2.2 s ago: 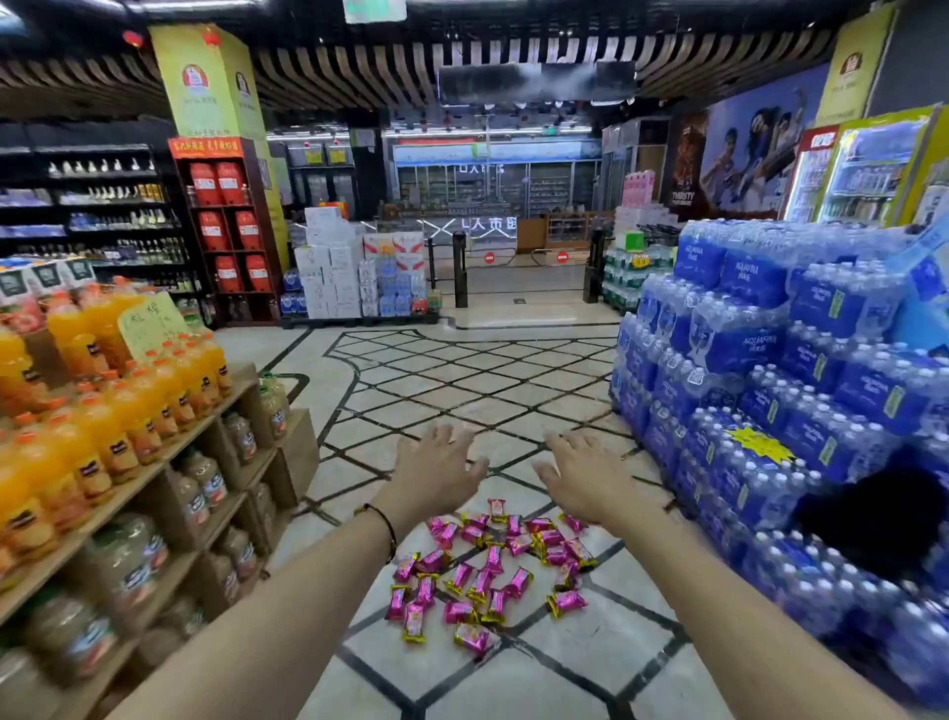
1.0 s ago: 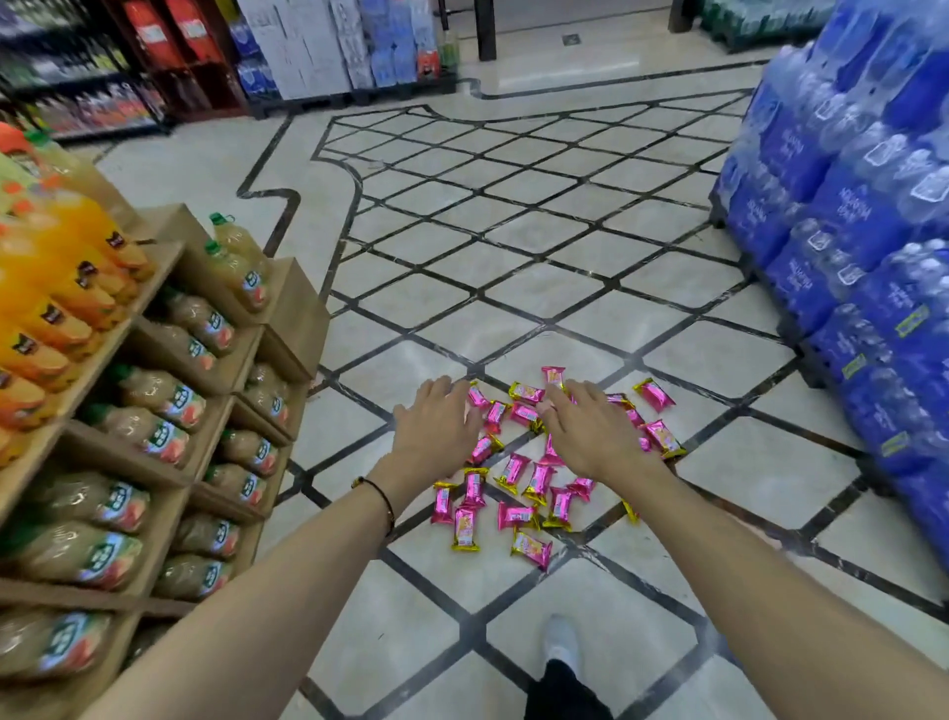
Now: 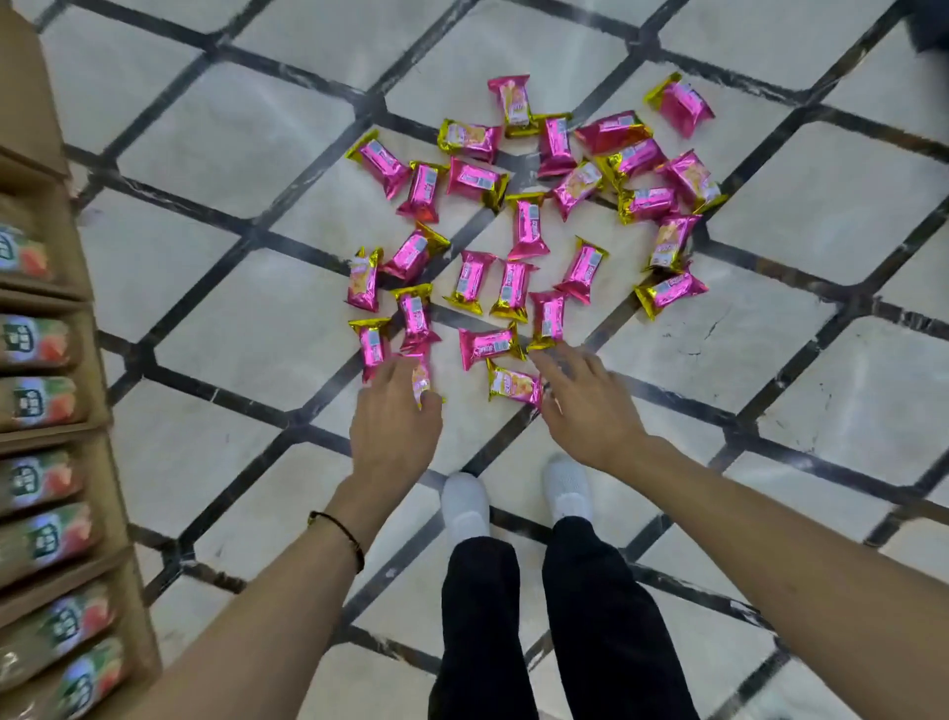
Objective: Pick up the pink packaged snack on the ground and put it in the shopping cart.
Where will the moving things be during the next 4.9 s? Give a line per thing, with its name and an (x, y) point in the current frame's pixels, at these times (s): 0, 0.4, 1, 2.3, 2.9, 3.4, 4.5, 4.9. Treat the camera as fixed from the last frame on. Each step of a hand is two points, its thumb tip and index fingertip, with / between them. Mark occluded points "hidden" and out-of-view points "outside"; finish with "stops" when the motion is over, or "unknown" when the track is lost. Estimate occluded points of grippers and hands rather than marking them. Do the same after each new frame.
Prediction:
right hand: (546, 398)/(536, 347) (517, 420)/(503, 385) (516, 398)/(499, 372) unknown

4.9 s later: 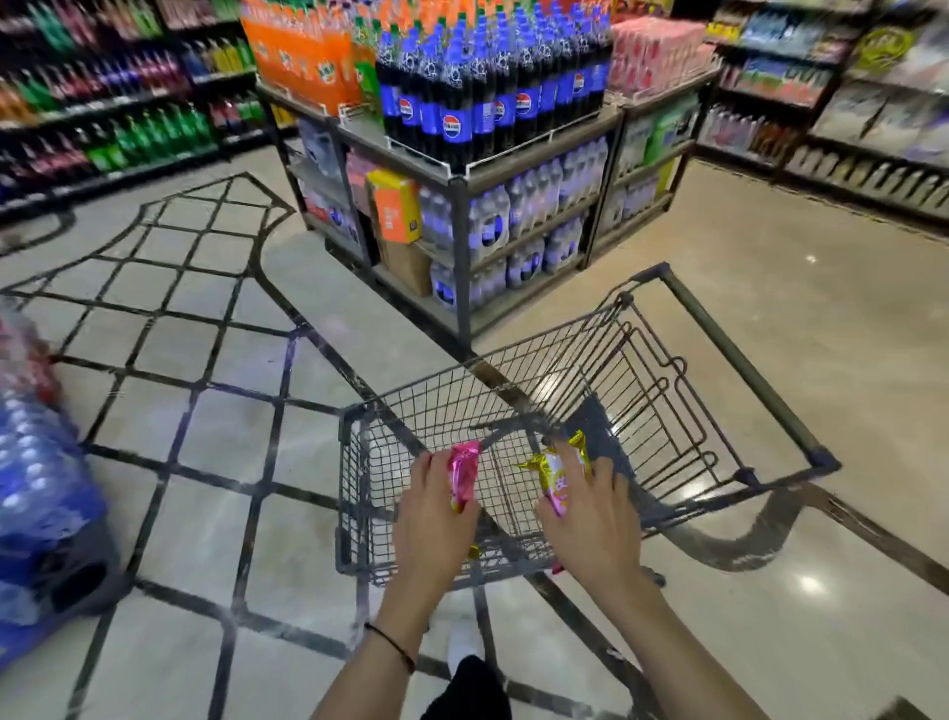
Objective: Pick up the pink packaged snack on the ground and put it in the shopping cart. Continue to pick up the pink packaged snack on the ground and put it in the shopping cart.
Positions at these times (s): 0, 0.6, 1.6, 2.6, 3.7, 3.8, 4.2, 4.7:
pink and gold snack packet: (463, 478) (478, 424) (476, 444) (472, 447) (472, 447) (472, 447) hidden hidden
pink and gold snack packet: (556, 472) (531, 410) (513, 439) (489, 404) hidden hidden hidden hidden
left hand: (475, 497)/(455, 454) (485, 430)/(468, 410) (486, 449)/(470, 431) (414, 431)/(399, 414) outside outside unknown
right hand: (539, 499)/(562, 444) (523, 416)/(535, 392) (508, 449)/(515, 423) (480, 389)/(476, 364) (284, 614)/(231, 596) outside outside unknown

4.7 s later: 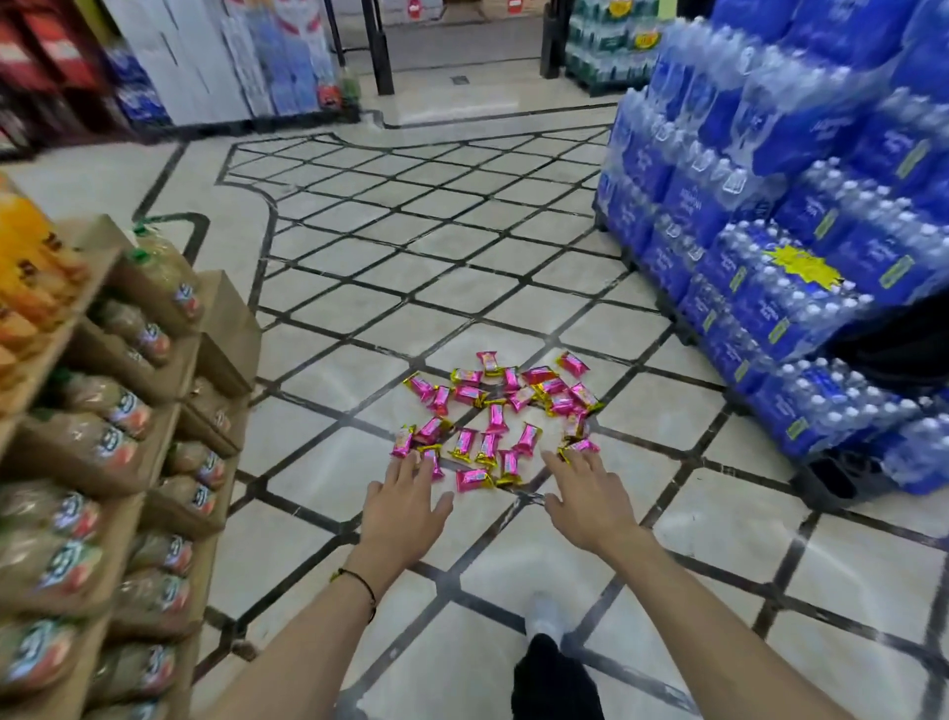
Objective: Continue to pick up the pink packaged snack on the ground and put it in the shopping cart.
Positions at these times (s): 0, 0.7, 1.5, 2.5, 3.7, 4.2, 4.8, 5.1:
pink and gold snack packet: (473, 478) (473, 478) (473, 478) (477, 473) (464, 209) (482, 118) (568, 127) (675, 181)
pink and gold snack packet: (509, 465) (509, 465) (509, 465) (510, 464) (541, 213) (586, 124) (673, 154) (785, 242)
left hand: (449, 490)/(428, 453) (475, 378)/(463, 353) (472, 441)/(470, 424) (475, 482)/(478, 459) (477, 216)/(454, 189) (499, 119)/(464, 89) (583, 138)/(565, 103) (685, 198)/(686, 155)
right hand: (550, 489)/(546, 448) (534, 384)/(533, 366) (502, 435)/(502, 423) (506, 466)/(505, 450) (533, 218)/(538, 192) (578, 127)/(588, 90) (655, 159)/(686, 116) (750, 246)/(813, 197)

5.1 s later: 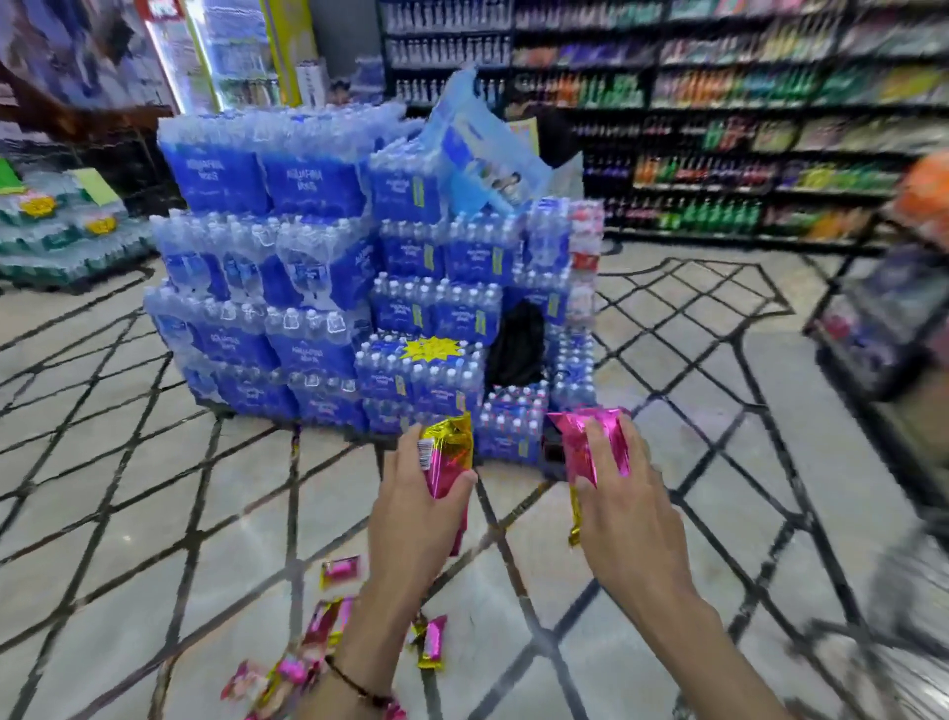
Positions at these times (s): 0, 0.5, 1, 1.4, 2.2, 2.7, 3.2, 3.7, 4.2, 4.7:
pink and gold snack packet: (448, 463) outside outside outside outside (893, 631) (911, 628) stops
pink and gold snack packet: (592, 453) outside outside outside outside outside outside outside outside hidden
left hand: (473, 470)/(421, 422) outside outside outside outside outside/(925, 580) outside/(948, 578) outside outside outside/(893, 479)
right hand: (585, 483)/(592, 416) outside outside outside outside outside outside outside outside outside

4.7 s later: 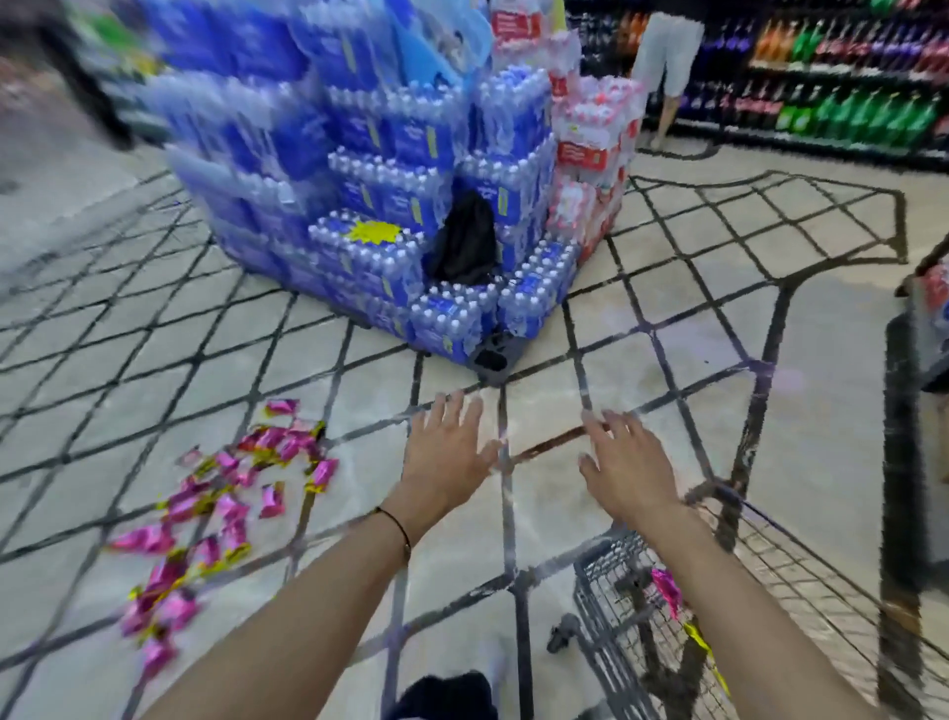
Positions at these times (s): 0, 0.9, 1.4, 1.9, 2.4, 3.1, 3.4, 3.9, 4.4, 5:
pink and gold snack packet: hidden (170, 606) (170, 606) (170, 606) (170, 606) (170, 606) (165, 605) (158, 607) (67, 569) outside
pink and gold snack packet: hidden (228, 545) (228, 545) (228, 545) (228, 545) (228, 545) (227, 544) (223, 544) (140, 515) outside
left hand: (495, 437)/(474, 397) outside outside outside outside (164, 599)/(149, 594) (183, 597)/(162, 589) (170, 602)/(153, 590) (83, 563)/(61, 554) outside
right hand: (586, 461)/(590, 420) (50, 590)/(43, 547) (23, 529)/(8, 498) (24, 482)/(22, 464) (75, 506)/(85, 492) (201, 554)/(200, 539) (211, 555)/(210, 536) (211, 553)/(204, 537) (123, 523)/(114, 507) outside

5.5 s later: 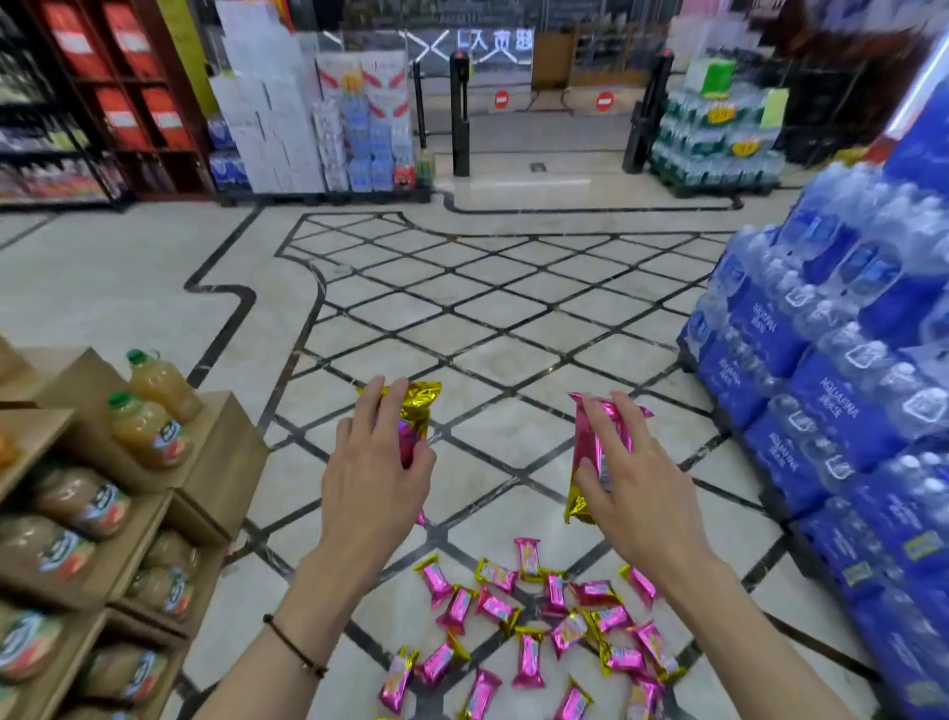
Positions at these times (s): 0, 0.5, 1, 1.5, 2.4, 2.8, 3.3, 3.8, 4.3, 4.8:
pink and gold snack packet: (408, 428) (530, 425) outside hidden hidden hidden hidden hidden hidden hidden
pink and gold snack packet: (598, 450) (722, 508) outside hidden hidden hidden hidden hidden hidden hidden
left hand: (424, 437)/(402, 376) (539, 439)/(539, 369) outside/(902, 643) unknown
right hand: (581, 460)/(588, 396) (695, 509)/(731, 439) outside unknown

